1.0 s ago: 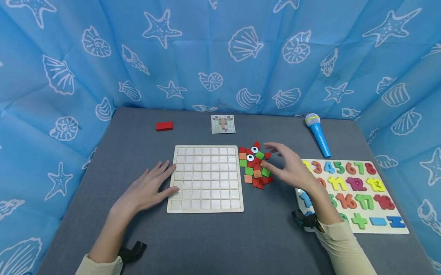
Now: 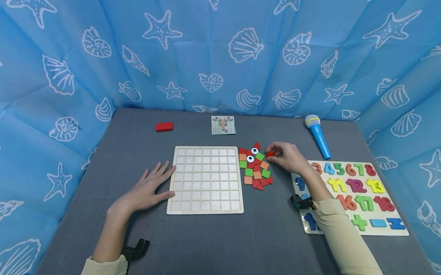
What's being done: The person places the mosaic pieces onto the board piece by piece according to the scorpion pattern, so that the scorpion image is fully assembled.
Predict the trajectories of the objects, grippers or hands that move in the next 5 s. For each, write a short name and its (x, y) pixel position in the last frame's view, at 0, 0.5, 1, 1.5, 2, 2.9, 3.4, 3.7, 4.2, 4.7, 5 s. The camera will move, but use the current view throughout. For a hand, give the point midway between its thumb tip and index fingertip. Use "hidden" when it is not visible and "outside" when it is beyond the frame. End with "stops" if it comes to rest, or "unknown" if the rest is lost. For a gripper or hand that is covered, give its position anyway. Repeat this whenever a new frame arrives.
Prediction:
red quarter-circle tile: (270, 154) (257, 156) (235, 159) stops
green square tile: (260, 157) (260, 157) (260, 157) (260, 157) (260, 157) (260, 157) (260, 155) (261, 155) (260, 153) (241, 157) (230, 157)
right hand: (271, 155) (260, 157) (239, 160) (236, 157) (236, 158) (263, 153) (264, 155) (265, 156) (264, 151) (246, 155) (236, 158)

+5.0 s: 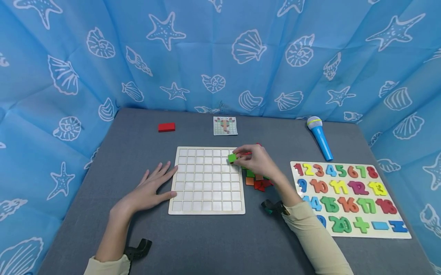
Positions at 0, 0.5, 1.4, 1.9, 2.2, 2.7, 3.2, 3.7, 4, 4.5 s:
red quarter-circle tile: (259, 146) (259, 146) (259, 146) (259, 145) (259, 144) (258, 145) (258, 144) (242, 146) (230, 151) (226, 153)
right hand: (238, 159) (231, 161) (236, 158) (259, 147) (262, 145) (261, 146) (261, 145) (245, 148) (235, 151) (228, 152)

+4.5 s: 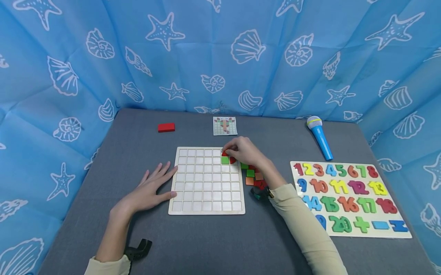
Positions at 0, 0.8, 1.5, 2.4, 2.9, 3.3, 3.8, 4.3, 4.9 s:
round eye tile: (251, 160) (251, 160) (252, 159) (248, 156) (230, 152) (218, 152) stops
right hand: (228, 152) (241, 149) (255, 160) (250, 157) (234, 152) (222, 150) (219, 152) (219, 153) (225, 151)

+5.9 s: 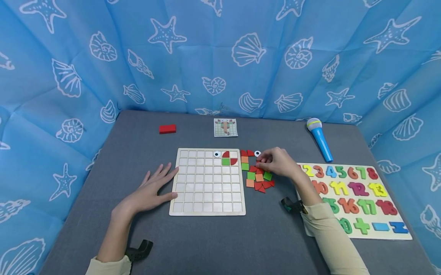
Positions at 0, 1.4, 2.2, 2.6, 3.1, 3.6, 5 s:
red quarter-circle tile: (262, 160) (235, 159) (219, 157) (217, 162) stops
right hand: (262, 164) (236, 158) (223, 157) (219, 158) (219, 159) (221, 160) (270, 168)

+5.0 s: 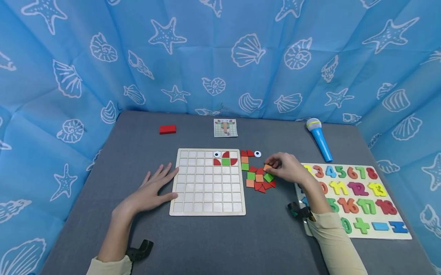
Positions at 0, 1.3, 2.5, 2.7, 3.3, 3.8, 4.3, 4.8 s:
orange square tile: (267, 167) (222, 162) (209, 162) stops
red quarter-circle tile: (251, 154) (251, 154) (251, 154) (251, 154) (250, 153) (251, 152) (237, 151) (208, 158)
right hand: (270, 168) (228, 163) (214, 164) (220, 163) (251, 152) (253, 153) (240, 153) (214, 158)

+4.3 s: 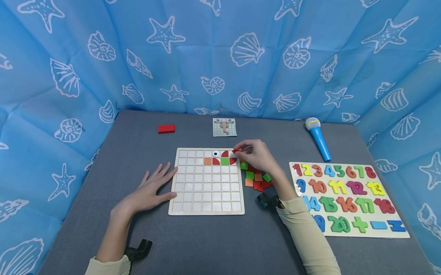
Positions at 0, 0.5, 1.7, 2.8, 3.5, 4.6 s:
red quarter-circle tile: (236, 150) (207, 158) (199, 162) stops
green square tile: (267, 177) (267, 177) (267, 177) (267, 178) (268, 176) (218, 163)
right hand: (239, 152) (213, 157) (205, 161) (263, 172) (272, 177) (224, 164)

